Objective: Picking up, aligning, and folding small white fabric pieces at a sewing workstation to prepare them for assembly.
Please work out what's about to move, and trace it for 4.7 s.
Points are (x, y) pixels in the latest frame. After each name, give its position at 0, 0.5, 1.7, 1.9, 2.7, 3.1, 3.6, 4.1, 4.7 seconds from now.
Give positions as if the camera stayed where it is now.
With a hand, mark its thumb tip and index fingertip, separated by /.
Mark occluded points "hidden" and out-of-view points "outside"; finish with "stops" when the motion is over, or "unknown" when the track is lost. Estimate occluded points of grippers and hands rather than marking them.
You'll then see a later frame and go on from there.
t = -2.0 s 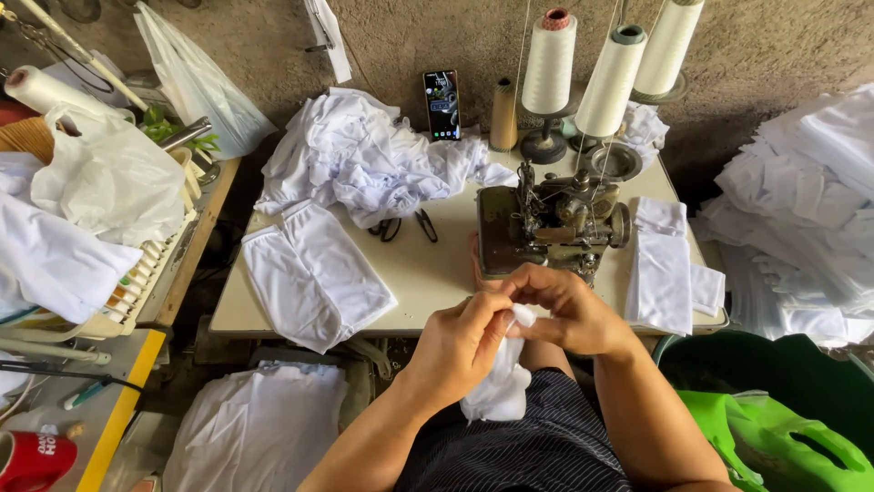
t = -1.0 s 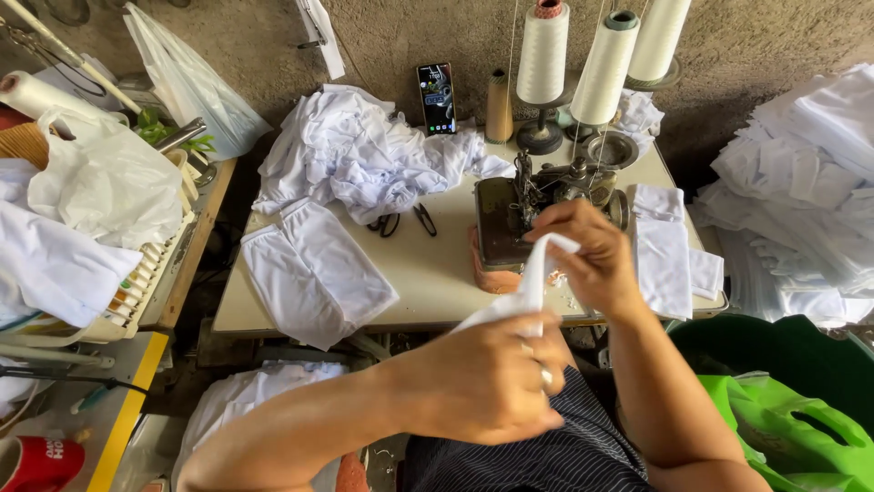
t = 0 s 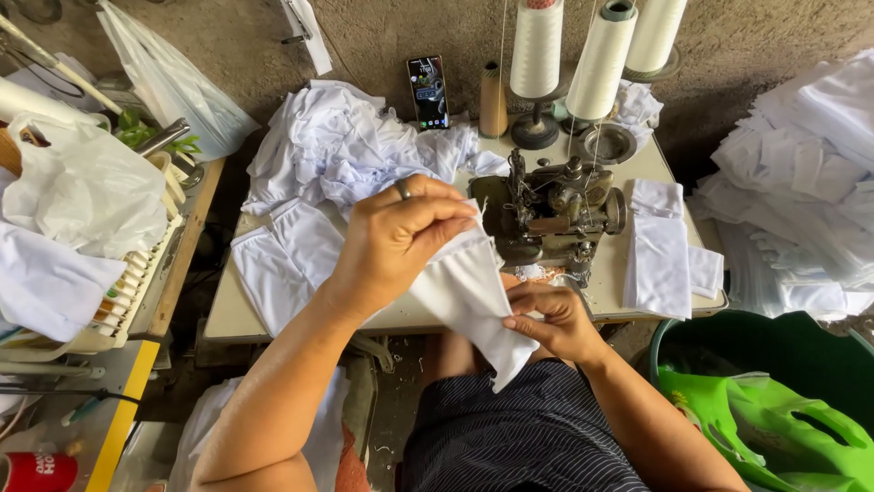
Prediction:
small white fabric pants: (471, 294) (469, 287) (517, 322) (516, 317) (505, 288) (506, 275) (507, 269) stops
left hand: (473, 217)/(476, 216) (464, 209)/(463, 213) (528, 266)/(530, 238) (533, 262)/(528, 243) (531, 265)/(530, 250) (532, 257)/(513, 222) (527, 247)/(501, 190) (507, 347)/(505, 345) (481, 325)/(488, 324)
right hand: (502, 324)/(503, 321) (506, 314)/(509, 309) (542, 362)/(536, 364) (535, 359)/(538, 366) (522, 309)/(525, 310) (518, 282)/(524, 283) (520, 299)/(531, 305) (531, 350)/(529, 341) (571, 331)/(548, 319)

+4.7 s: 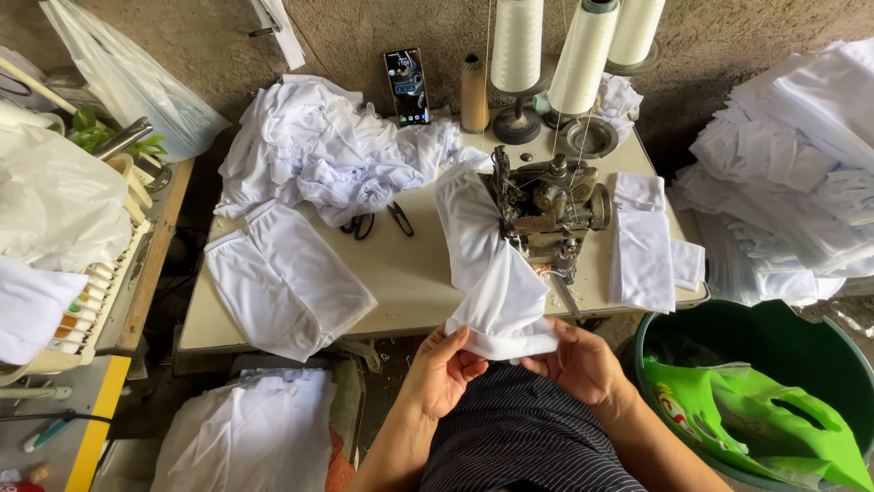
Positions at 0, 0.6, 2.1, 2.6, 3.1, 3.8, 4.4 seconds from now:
small white fabric pants: (492, 269) (493, 265) (487, 277) (491, 274) (478, 254) (481, 252) (477, 230)
left hand: (466, 330)/(472, 328) (536, 317)/(529, 317) (439, 215)/(427, 208) (519, 262)/(513, 246) (514, 267)/(509, 257) (490, 217)/(480, 185) (468, 175)/(461, 180)
right hand: (556, 332)/(533, 320) (551, 318)/(564, 320) (519, 363)/(519, 363) (557, 375)/(554, 377) (504, 350)/(503, 353) (508, 300)/(520, 294) (508, 269)/(503, 262)

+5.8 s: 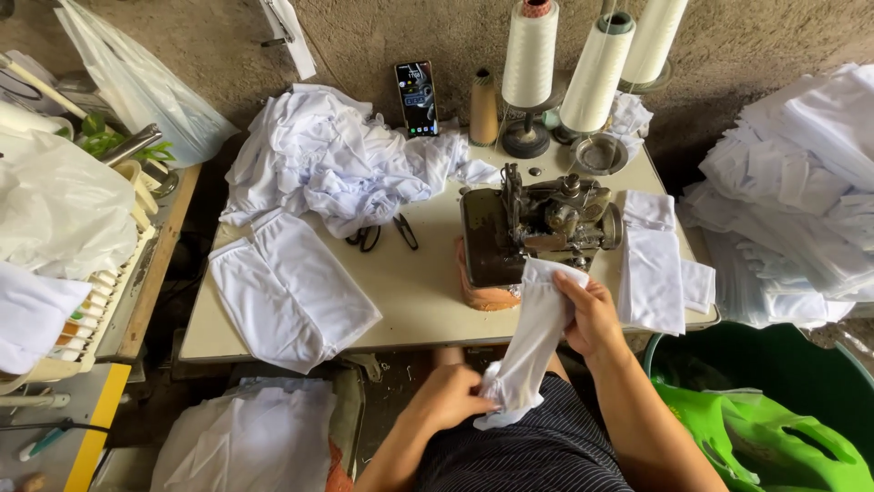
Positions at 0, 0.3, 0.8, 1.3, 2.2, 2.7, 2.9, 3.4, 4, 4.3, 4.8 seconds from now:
small white fabric pants: (530, 342) (500, 362) (451, 387) (391, 419) (198, 265) (270, 295) (283, 287) stops
small white fabric pants: hidden hidden hidden hidden hidden hidden hidden (400, 162) (404, 176) (468, 373) (477, 352)
left hand: (495, 408)/(480, 405) (391, 405)/(389, 397) unknown
right hand: (557, 276)/(558, 281) (617, 311)/(620, 307) (505, 322)/(472, 333) (476, 386)/(468, 390) (280, 244)/(280, 230) (365, 337)/(366, 312) (402, 397)/(399, 380) (550, 422)/(531, 393) (508, 338)/(510, 283) (489, 337)/(486, 323) (522, 321)/(504, 327)

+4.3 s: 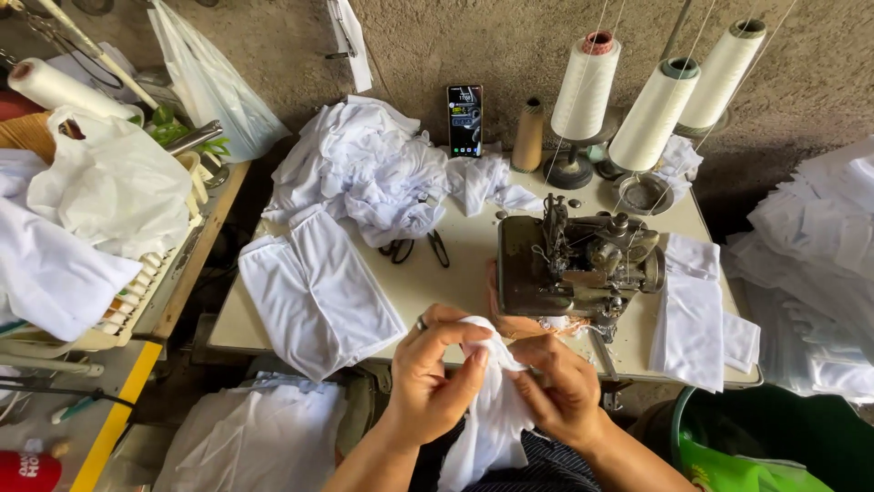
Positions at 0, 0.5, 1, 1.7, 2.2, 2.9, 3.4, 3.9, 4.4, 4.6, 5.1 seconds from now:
small white fabric pants: (489, 407) (498, 385) (502, 402) (565, 380) (545, 407) (493, 357) (494, 344) (507, 340) (528, 378) (530, 375) (530, 361)
left hand: (484, 351)/(487, 334) (474, 345)/(468, 343) (486, 384)/(495, 350) outside (566, 387)/(549, 373) (506, 293)/(509, 284) (495, 273)/(497, 267) (528, 261)/(529, 257) (537, 319)/(547, 292) (539, 317)/(553, 290) (549, 305)/(552, 291)
right hand: (513, 372)/(511, 357) (547, 359)/(528, 363) (591, 364)/(575, 356) (568, 337)/(558, 329) (564, 365)/(563, 362) (517, 381)/(521, 372) (524, 365)/(527, 360) (530, 393)/(526, 370) (532, 435)/(528, 433) (543, 432)/(539, 434) (544, 408)/(548, 418)

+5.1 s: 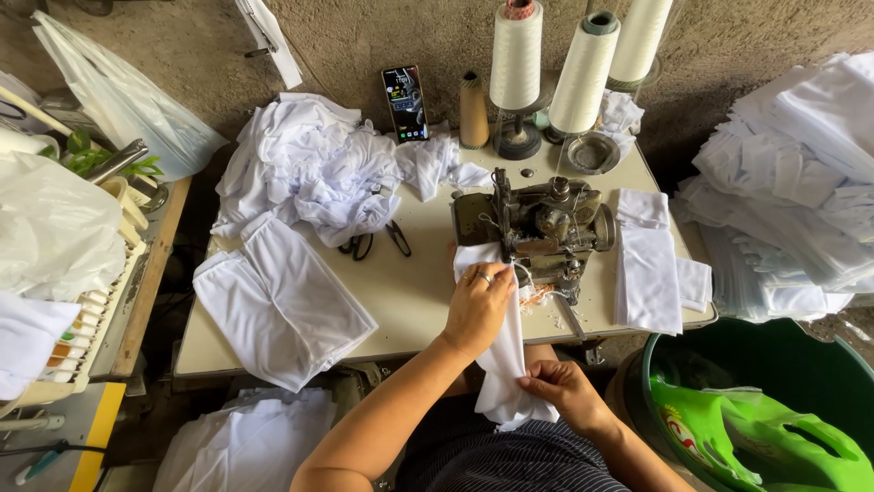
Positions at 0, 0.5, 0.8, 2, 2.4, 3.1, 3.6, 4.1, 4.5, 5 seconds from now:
small white fabric pants: (500, 339) (494, 330) (490, 311) (490, 285) (495, 293) (506, 294) (496, 289) (496, 290) (510, 292) (493, 290)
left hand: (510, 282)/(511, 268) (513, 289)/(509, 271) (510, 287)/(509, 272) (534, 373)/(504, 350) (489, 348)/(500, 345) (479, 339)/(473, 344) (543, 356)/(542, 347) (567, 390)/(566, 386) (499, 291)/(510, 285) (439, 277)/(430, 279)
right hand: (520, 382)/(524, 391) (516, 348)/(512, 356) (509, 327)/(508, 336) (526, 353)/(526, 362) (545, 334)/(545, 347) (573, 337)/(575, 336) (554, 356)/(550, 350) (561, 363)/(555, 363) (595, 338)/(599, 337) (537, 388)/(535, 389)

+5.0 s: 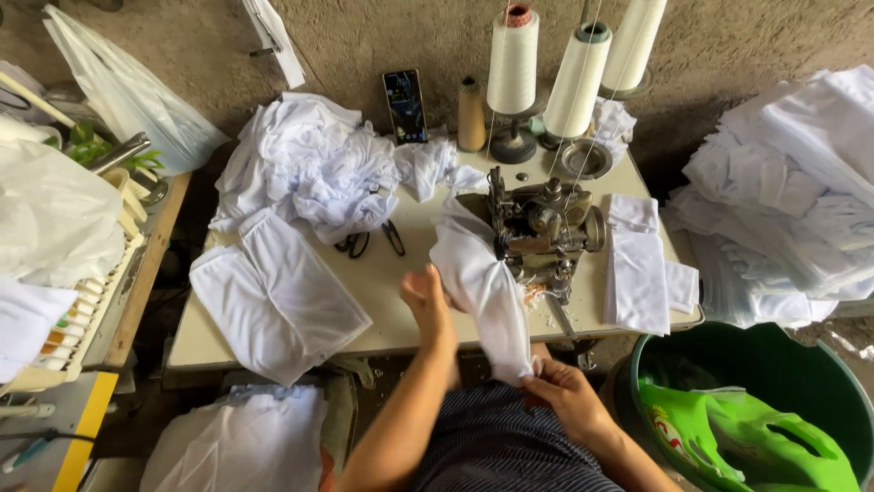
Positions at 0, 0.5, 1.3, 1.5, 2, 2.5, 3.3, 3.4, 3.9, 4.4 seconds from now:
small white fabric pants: (485, 284) (481, 286) (473, 277) (468, 272) (465, 256) (469, 249) (457, 258) (456, 271) (516, 344) (515, 341)
left hand: (433, 269)/(423, 272) (457, 273)/(442, 260) (500, 286)/(499, 269) (506, 287)/(502, 274) (494, 274)/(499, 265) (479, 215)/(473, 207) (423, 234)/(418, 233) (424, 259)/(418, 254) (513, 371)/(513, 366) (470, 370)/(469, 357)
right hand: (525, 380)/(523, 381) (514, 379)/(513, 379) (503, 358)/(506, 363) (502, 346)/(503, 353) (501, 315)/(515, 314) (502, 285)/(498, 283) (500, 294)/(508, 272) (503, 296)/(513, 288) (527, 279)/(533, 285) (539, 317)/(539, 316)

